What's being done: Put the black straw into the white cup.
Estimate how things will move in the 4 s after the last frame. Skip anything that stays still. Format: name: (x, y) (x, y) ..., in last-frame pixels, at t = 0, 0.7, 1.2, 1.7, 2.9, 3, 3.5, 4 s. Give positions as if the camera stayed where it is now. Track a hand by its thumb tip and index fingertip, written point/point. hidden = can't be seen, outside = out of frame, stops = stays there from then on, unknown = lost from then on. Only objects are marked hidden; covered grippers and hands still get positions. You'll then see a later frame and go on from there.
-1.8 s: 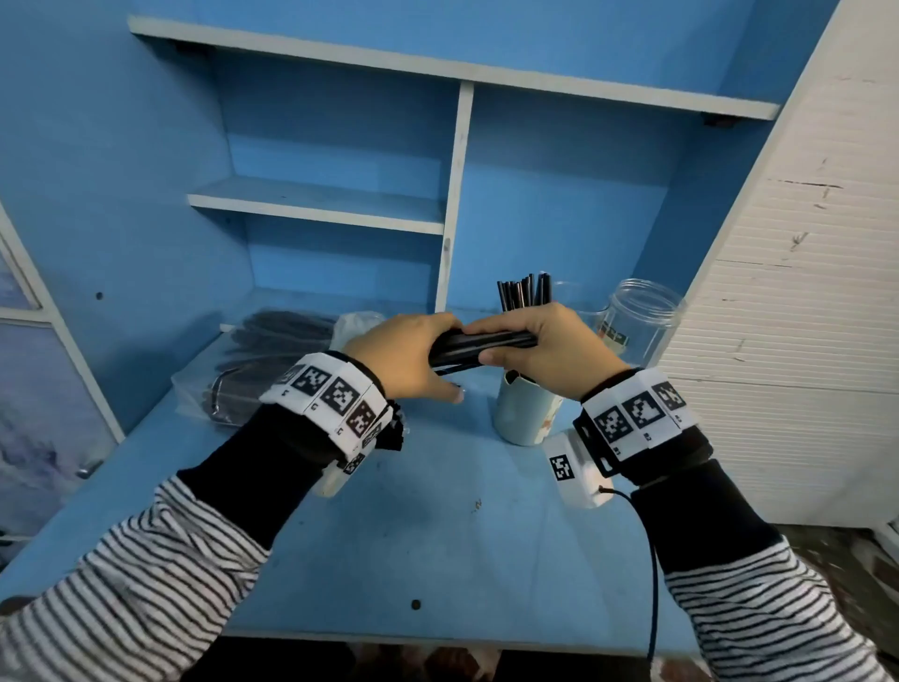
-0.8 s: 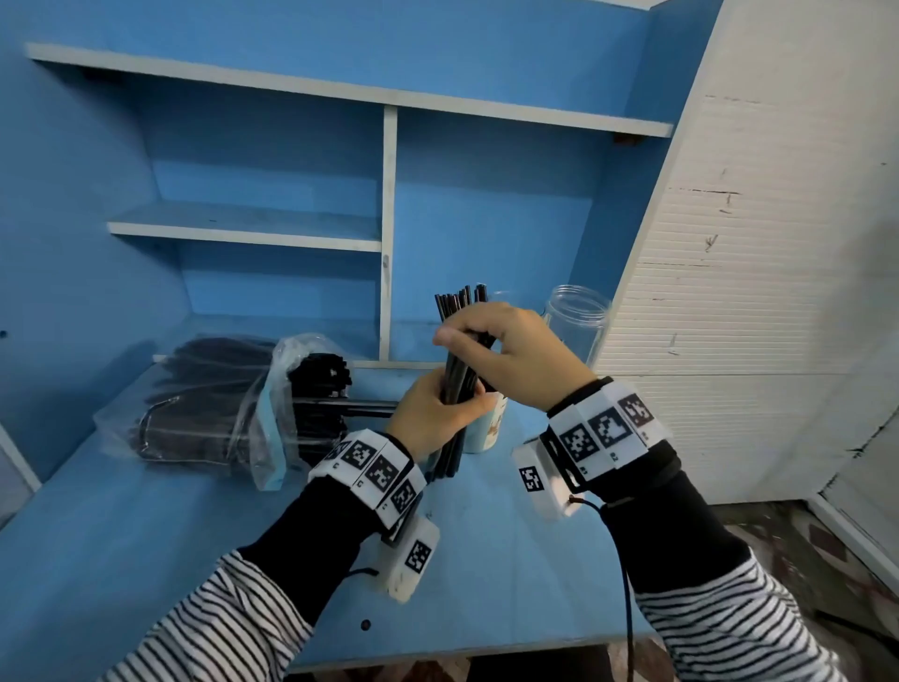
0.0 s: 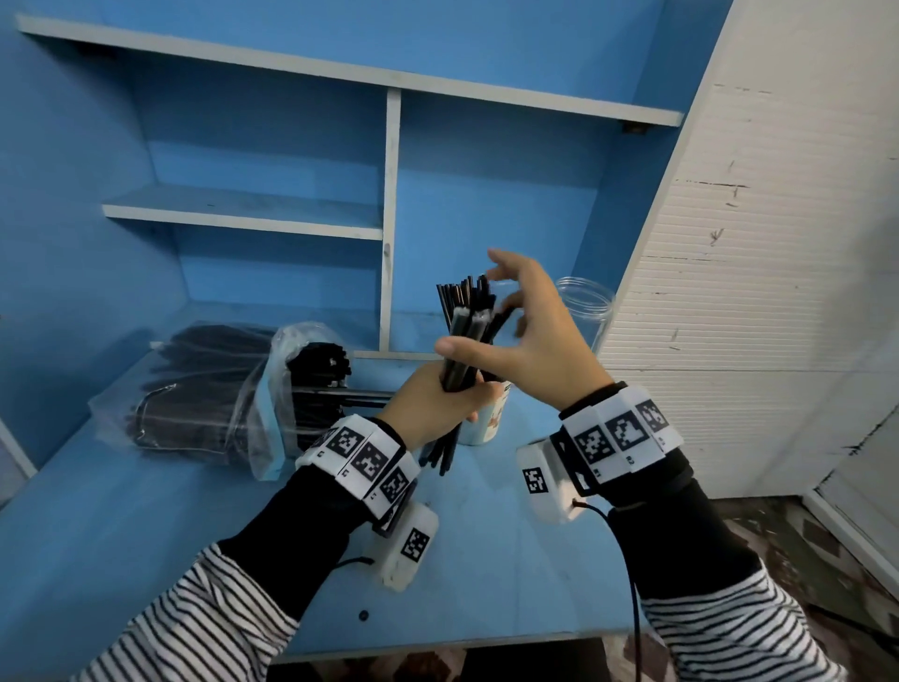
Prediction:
bunch of black straws: (457, 380) (515, 310) (507, 302) (489, 334) hidden hidden hidden hidden
bunch of black straws: hidden hidden hidden hidden hidden hidden (311, 398) (319, 381)
left hand: (499, 380)/(486, 392) (533, 363)/(501, 310) (507, 395)/(462, 345) (506, 392)/(472, 352) (306, 352)/(307, 321) (303, 369)/(300, 337) (271, 365)/(284, 336) (272, 357)/(282, 324)
right hand: (442, 342)/(482, 256) (485, 285)/(508, 297) (487, 268)/(522, 281) (459, 310)/(485, 313) (347, 409)/(353, 374) (324, 414)/(329, 378) (297, 418)/(289, 383) (330, 390)/(300, 368)

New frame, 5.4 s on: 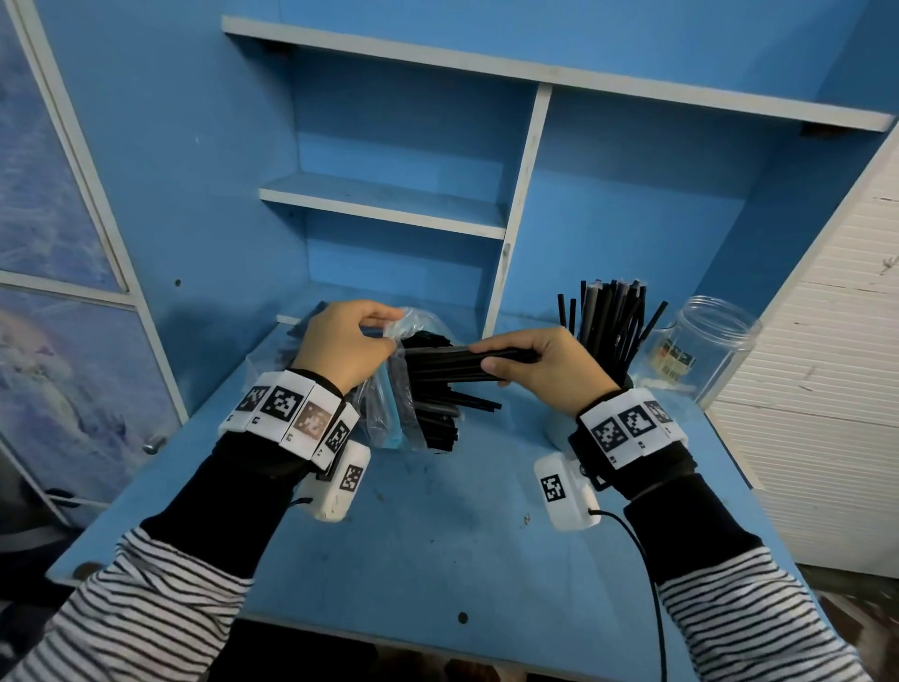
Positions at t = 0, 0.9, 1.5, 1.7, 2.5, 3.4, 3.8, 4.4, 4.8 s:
bunch of black straws: (442, 364) (588, 320) (566, 398) (561, 407) (618, 373) (621, 339) (611, 345) stops
bent black straw: hidden hidden hidden hidden hidden hidden (613, 240) (570, 331) (570, 331)
left hand: (391, 338)/(402, 311) (602, 336)/(566, 355) (604, 393)/(594, 407) (600, 406)/(590, 418) (658, 419)/(630, 406) (614, 403)/(586, 360) (615, 400)/(585, 357) (615, 402)/(586, 357) (616, 406)/(585, 364)
right hand: (485, 363)/(472, 347) (623, 275)/(617, 226) (573, 339)/(557, 301) (561, 361)/(547, 322) (598, 351)/(611, 359) (605, 312)/(642, 327) (583, 323)/(620, 295) (602, 308)/(606, 264) (604, 301)/(606, 269)

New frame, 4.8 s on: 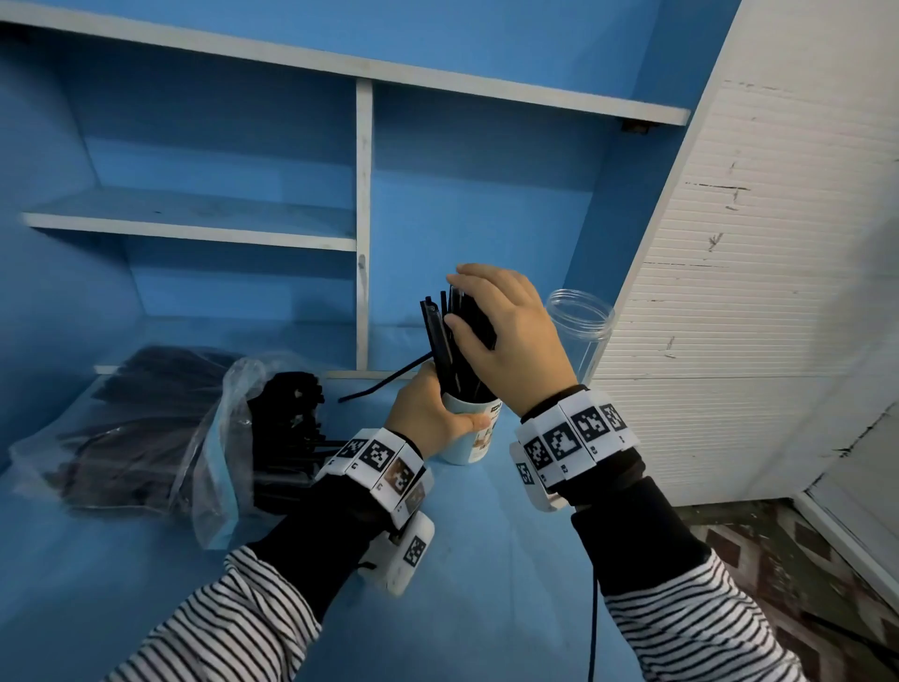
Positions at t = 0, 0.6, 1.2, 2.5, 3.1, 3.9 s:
bent black straw: (386, 380) (386, 380) (386, 380) (357, 315) (514, 286) hidden
left hand: (491, 415)/(459, 375) (409, 376)/(410, 358) (248, 393)/(269, 368) (253, 398)/(266, 365) (482, 414)/(457, 367) (468, 408)/(453, 368)
right hand: (455, 313)/(453, 278) (481, 343)/(541, 295) (468, 367)/(493, 351) (384, 320)/(387, 336) (500, 307)/(512, 291) (468, 308)/(466, 276)

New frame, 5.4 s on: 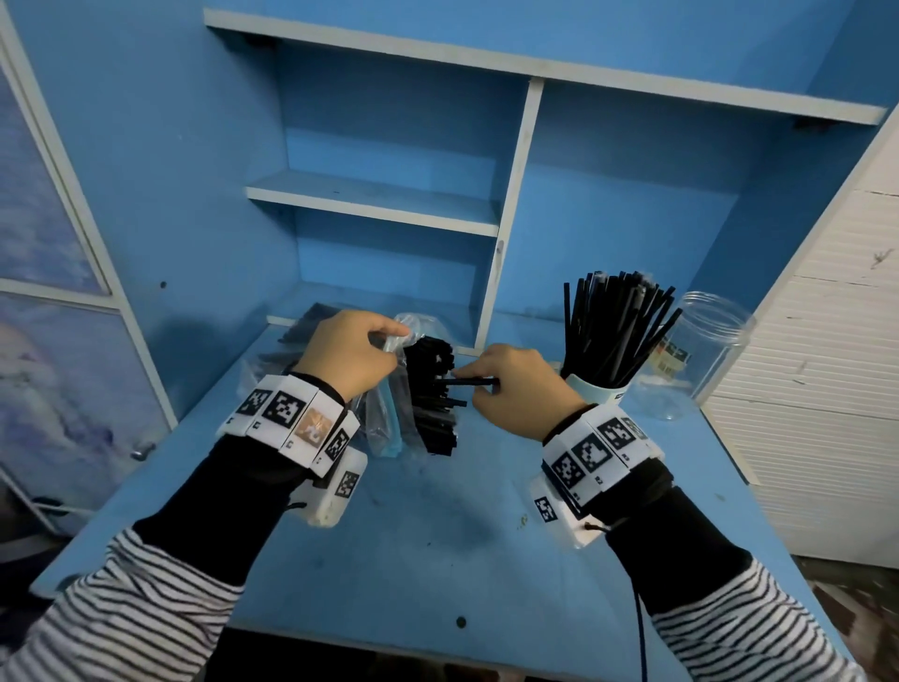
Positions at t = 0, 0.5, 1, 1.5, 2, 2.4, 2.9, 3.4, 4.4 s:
bunch of black straws: hidden hidden (416, 384) (429, 375) (424, 370) (449, 375) (515, 381) (521, 361) (578, 333)
left hand: (383, 354)/(410, 324) (376, 348)/(408, 318) (372, 348)/(405, 320) (371, 341)/(400, 311) (372, 343)/(401, 311) (376, 348)/(403, 317) (520, 418)/(529, 353) (529, 378)/(517, 372) (617, 349)/(604, 361)
right hand: (477, 386)/(448, 371) (421, 403)/(407, 364) (406, 400)/(390, 377) (435, 387)/(420, 359) (417, 382)/(404, 357) (488, 381)/(472, 354) (546, 390)/(526, 361) (574, 399)/(587, 374) (655, 239)/(624, 223)

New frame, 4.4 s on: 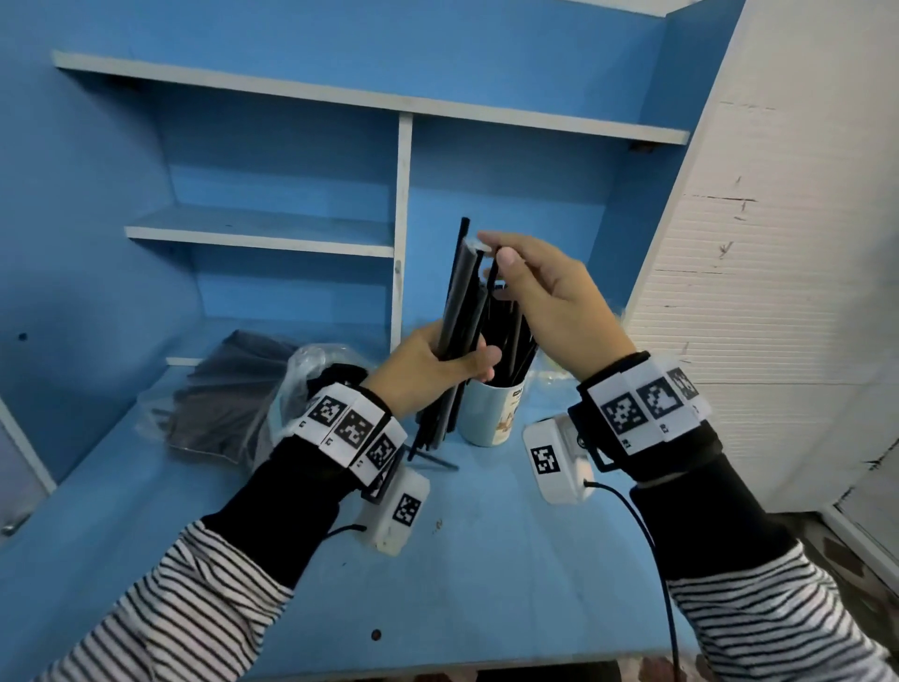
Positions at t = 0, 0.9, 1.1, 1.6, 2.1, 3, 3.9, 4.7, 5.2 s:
bunch of black straws: (455, 340) (455, 402) (467, 396) (522, 311) (534, 300) (508, 325) (497, 335) hidden hidden
single black straw: (433, 458) (433, 458) (433, 458) (433, 458) (433, 458) (433, 458) (433, 458) (433, 458) (373, 421)
left hand: (494, 350)/(485, 363) (487, 411)/(472, 433) (506, 416)/(490, 432) (524, 394)/(485, 340) (514, 404)/(493, 357) (511, 406)/(493, 357) (513, 407)/(492, 362) (362, 350)/(376, 328) (311, 395)/(332, 360)
right hand: (501, 251)/(477, 239) (440, 362)/(449, 300) (445, 374)/(467, 307) (494, 290)/(506, 293) (519, 262)/(532, 269) (487, 295)/(511, 251) (484, 286)/(476, 258) (433, 398)/(423, 385) (401, 424)/(403, 413)

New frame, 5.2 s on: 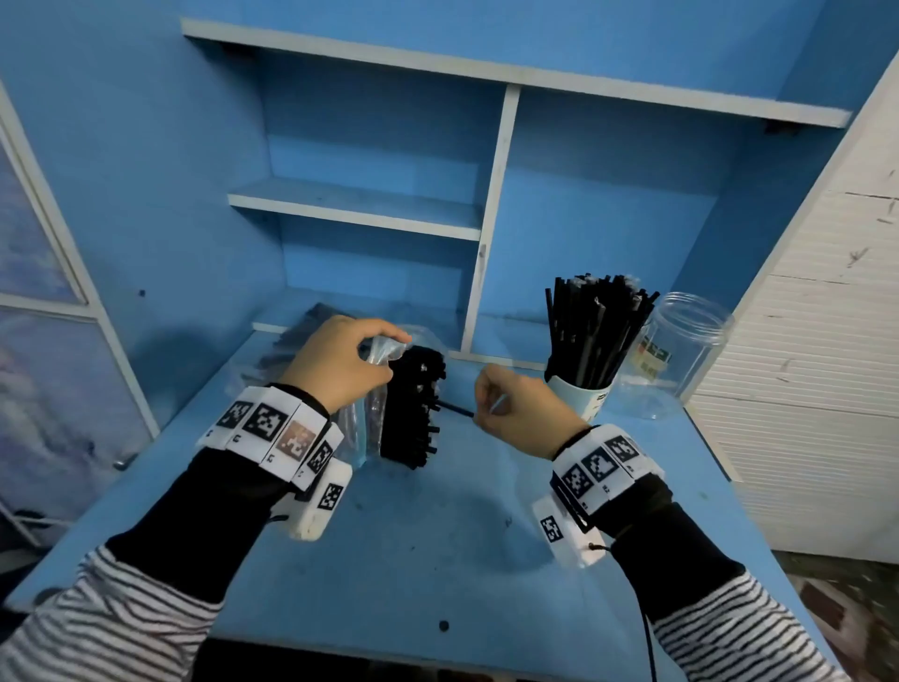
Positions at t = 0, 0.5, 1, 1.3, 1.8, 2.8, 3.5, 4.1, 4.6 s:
bunch of black straws: hidden (401, 400) (401, 398) (409, 387) (417, 376) (462, 382) (556, 339) (541, 390) (533, 405)
left hand: (392, 375)/(416, 342) (368, 355)/(398, 320) (371, 348)/(404, 312) (370, 342)/(400, 308) (372, 337)/(398, 304) (390, 339)/(400, 310) (571, 347)/(548, 363) (576, 397)/(554, 413) (565, 418)/(547, 424)
right hand: (477, 415)/(481, 404) (391, 413)/(376, 388) (396, 409)/(373, 388) (398, 403)/(379, 365) (402, 381)/(391, 365) (498, 371)/(490, 359) (586, 295)/(585, 254) (554, 342)/(537, 299) (537, 346)/(537, 290)

